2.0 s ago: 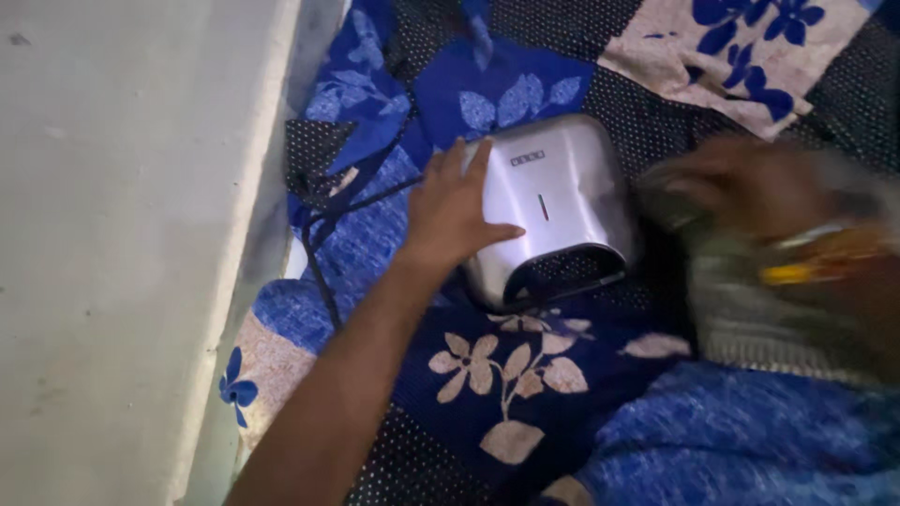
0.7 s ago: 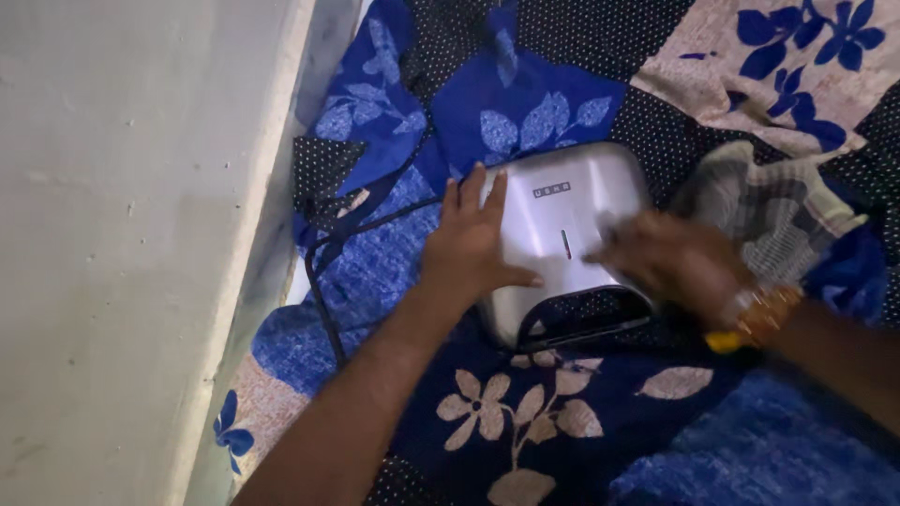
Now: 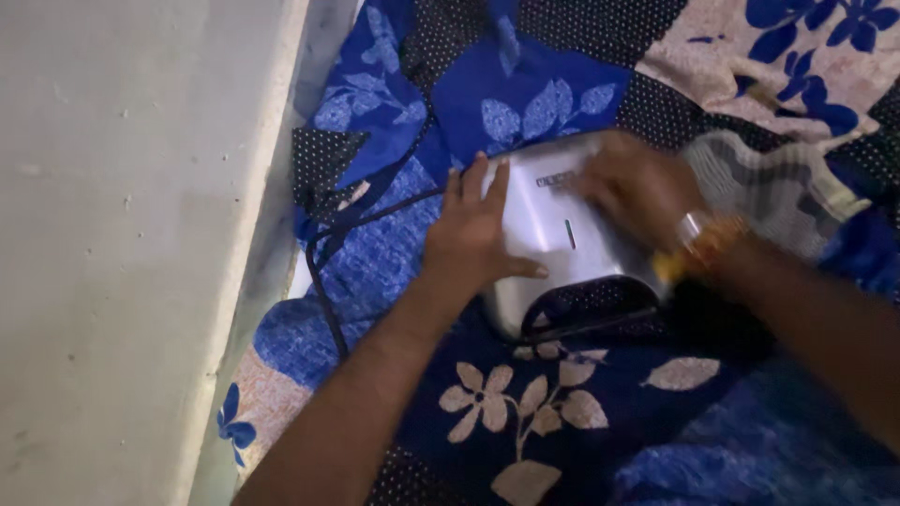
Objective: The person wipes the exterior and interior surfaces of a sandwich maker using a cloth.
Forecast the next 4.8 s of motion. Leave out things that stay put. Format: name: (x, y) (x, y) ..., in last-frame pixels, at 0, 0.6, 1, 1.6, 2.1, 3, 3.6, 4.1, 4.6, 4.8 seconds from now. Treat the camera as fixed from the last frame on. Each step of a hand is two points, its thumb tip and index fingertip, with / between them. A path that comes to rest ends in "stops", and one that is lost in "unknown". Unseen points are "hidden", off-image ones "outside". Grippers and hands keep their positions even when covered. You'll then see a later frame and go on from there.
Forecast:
grey checkered cloth: (766, 197) (756, 182) (770, 204) (792, 201) (798, 208) (785, 204) (779, 210) (786, 211) (790, 218) (793, 207)
right hand: (578, 192)/(566, 191) (596, 147)/(576, 139) (632, 245)/(619, 234) (646, 185)/(640, 183) (645, 200)/(635, 195) (663, 234)/(654, 231) (632, 272)/(621, 264) (675, 296)/(660, 285) (690, 324)/(681, 318) (702, 267)/(692, 257)

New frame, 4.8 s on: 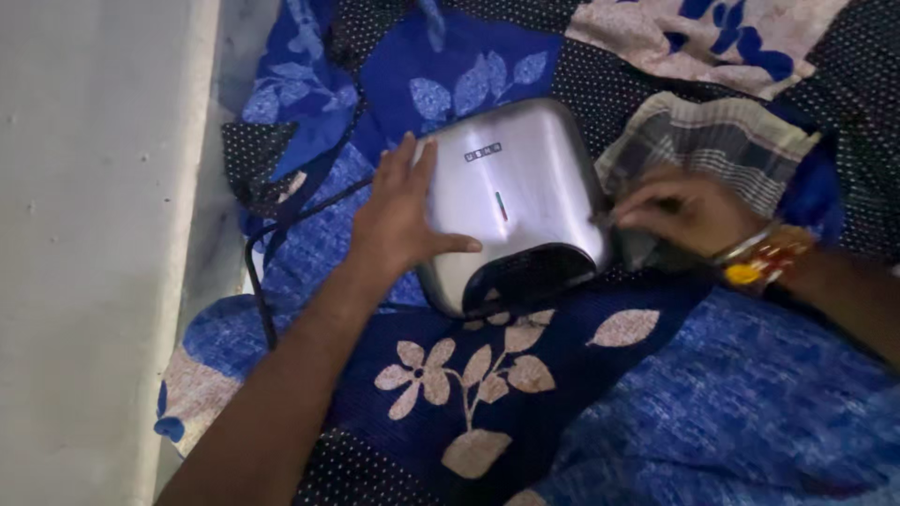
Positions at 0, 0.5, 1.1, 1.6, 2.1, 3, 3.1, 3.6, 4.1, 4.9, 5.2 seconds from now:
grey checkered cloth: (706, 157) (700, 158) (704, 156) (714, 151) (610, 122) (590, 89) (599, 88) (734, 113) (354, 66) (367, 180) (428, 110)
silver sandwich maker: (503, 208) (503, 208) (503, 208) (503, 208) (503, 208) (503, 208) (503, 208) (503, 208) (503, 208) (526, 208) (528, 216)
left hand: (475, 255)/(425, 140) (476, 249)/(427, 139) (477, 252)/(429, 141) (480, 255)/(433, 144) (484, 251)/(407, 145) (498, 227)/(397, 145) (498, 227)/(397, 145) (504, 165)/(423, 63) outside (513, 245)/(478, 148) (607, 205)/(590, 100)
right hand: (629, 227)/(620, 218) (616, 257)/(605, 250) (619, 242)/(611, 235) (582, 196)/(577, 194) (449, 149)/(451, 143) (430, 128)/(436, 125) (448, 122)/(452, 122) outside outside (552, 267)/(541, 272) (530, 287)/(530, 276)

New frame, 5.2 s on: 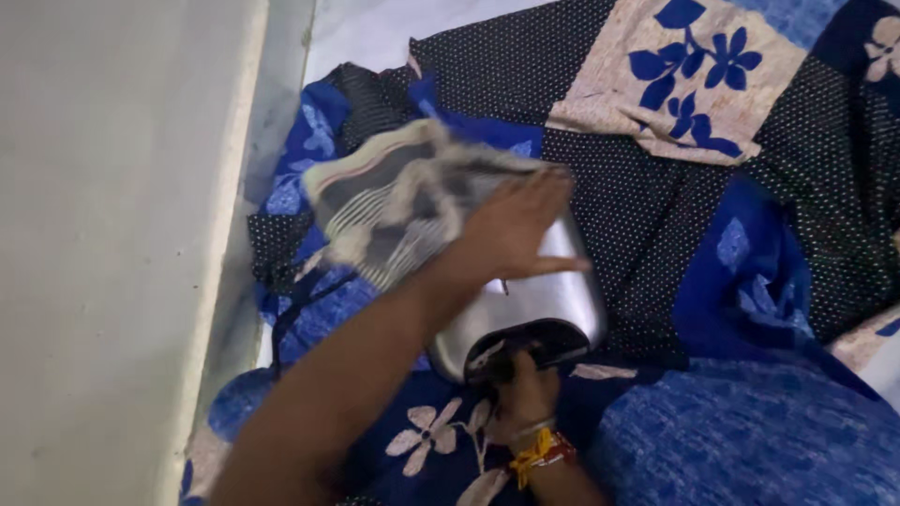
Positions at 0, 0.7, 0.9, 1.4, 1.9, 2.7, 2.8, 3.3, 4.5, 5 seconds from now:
grey checkered cloth: (411, 197) (377, 213) (364, 242) (379, 263) (382, 255) (409, 270) (427, 238) (453, 219) (498, 195) (467, 187)
silver sandwich maker: (509, 285) (511, 288) (488, 291) (468, 284) (471, 279) (480, 283) (485, 277) (489, 275) (476, 276) (489, 257)
left hand: (574, 277)/(554, 185) (506, 282)/(478, 205) (473, 365)/(458, 264) (484, 399)/(454, 295) (499, 388)/(480, 283) (527, 399)/(527, 296) (535, 365)/(540, 270) (542, 354)/(564, 265) (561, 325)/(577, 269) (517, 355)/(531, 268)
right hand: (514, 353)/(514, 342) (527, 361)/(526, 356) (525, 415)/(525, 384) (518, 343)/(549, 224) (522, 339)/(551, 227) (521, 334)/(572, 238) (532, 340)/(565, 251) (542, 341)/(558, 269) (495, 350)/(501, 332) (500, 339)/(500, 327)

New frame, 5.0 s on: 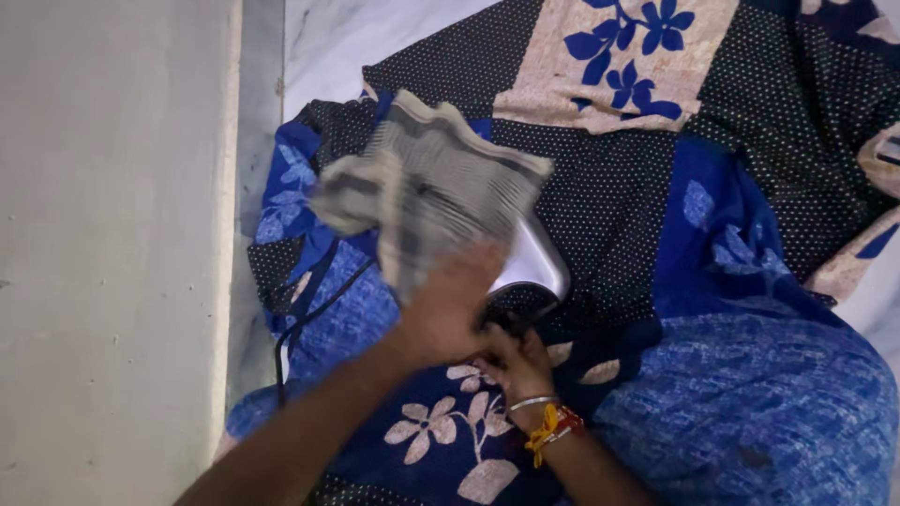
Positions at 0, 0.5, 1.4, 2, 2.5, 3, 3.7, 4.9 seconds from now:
grey checkered cloth: (436, 190) (463, 112) (422, 156) (426, 220) (801, 283) (575, 211) (537, 176) (447, 197)
silver sandwich maker: (481, 253) (475, 270) (475, 261) (449, 286) (449, 286) (498, 240) (520, 251) (502, 263)
left hand: (507, 340)/(508, 256) (469, 218)/(447, 173) (427, 253)/(404, 212) (445, 223)/(445, 181) (388, 196)/(367, 155) (510, 304)/(521, 299) (513, 311)/(522, 309) (508, 319)/(506, 307)
right hand: (500, 330)/(500, 319) (497, 331)/(502, 320) (502, 329)/(507, 317) (434, 231)/(455, 142) (659, 106)/(664, 101) (508, 298)/(484, 248) (436, 268)/(419, 207) (463, 333)/(418, 298)

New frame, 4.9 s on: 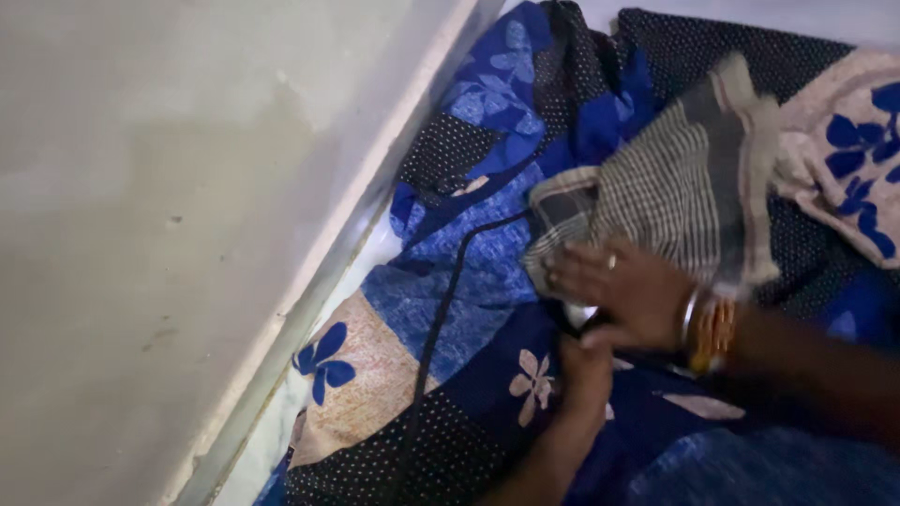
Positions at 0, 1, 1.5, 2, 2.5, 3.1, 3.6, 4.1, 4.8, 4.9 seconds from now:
grey checkered cloth: (668, 190) (649, 172) (612, 154) (604, 163) (655, 88) (848, 232) (835, 211) (807, 209) (769, 179) (742, 193)
silver sandwich maker: (633, 274) (674, 270) (675, 269) (668, 259) (688, 266) (683, 263) (679, 273) (672, 268) stops
left hand: (603, 326)/(599, 312) (610, 312)/(598, 292) (625, 322)/(623, 316) (602, 318)/(598, 292) (632, 313)/(609, 296) (627, 306)/(613, 292) (626, 315)/(613, 295) (622, 312)/(611, 297) (622, 317)/(616, 303) (625, 317)/(610, 297)
right hand: (587, 323)/(551, 262) (599, 384)/(565, 302) (581, 354)/(542, 273) (578, 397)/(547, 307) (686, 168)/(681, 159) (771, 314)/(781, 290) (680, 268)/(694, 192) (640, 248)/(649, 177) (632, 235)/(644, 159) (610, 299)/(601, 212)

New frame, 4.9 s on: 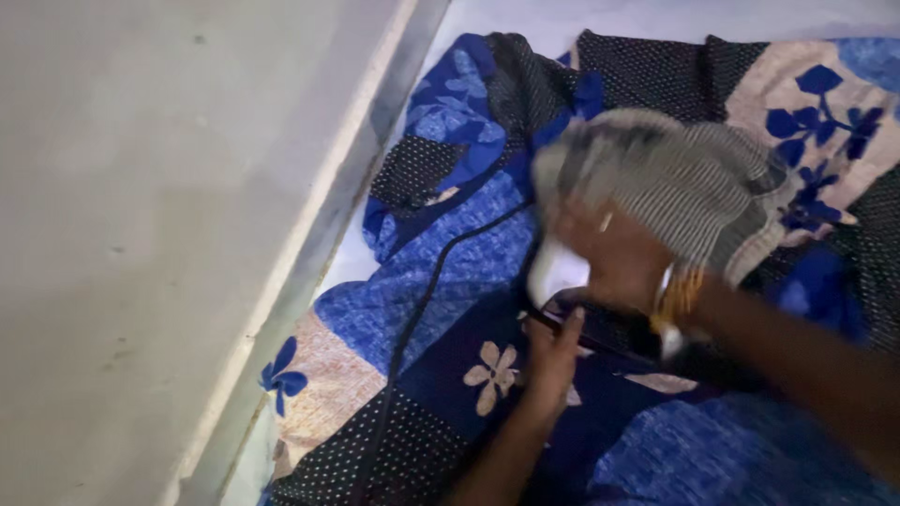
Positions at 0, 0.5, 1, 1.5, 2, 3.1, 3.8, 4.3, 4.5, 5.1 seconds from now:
grey checkered cloth: (661, 190) (610, 207) (646, 158) (626, 200) (621, 191) (617, 190) (681, 157) (700, 214) (692, 165) (682, 185)
left hand: (579, 313)/(567, 297) (584, 331)/(563, 294) (581, 317)/(567, 298) (581, 318)/(553, 285) (584, 313)/(581, 291) (572, 312)/(560, 287) (576, 310)/(571, 300) (571, 309)/(556, 293) (571, 306)/(567, 297) (567, 303)/(558, 297)
right hand: (562, 295)/(546, 217) (550, 330)/(521, 262) (559, 253)/(557, 192) (563, 365)/(528, 286) (557, 324)/(524, 249) (554, 350)/(523, 285) (642, 204)/(642, 185) (605, 361)/(610, 275) (603, 253)/(614, 180) (578, 267)/(572, 202)

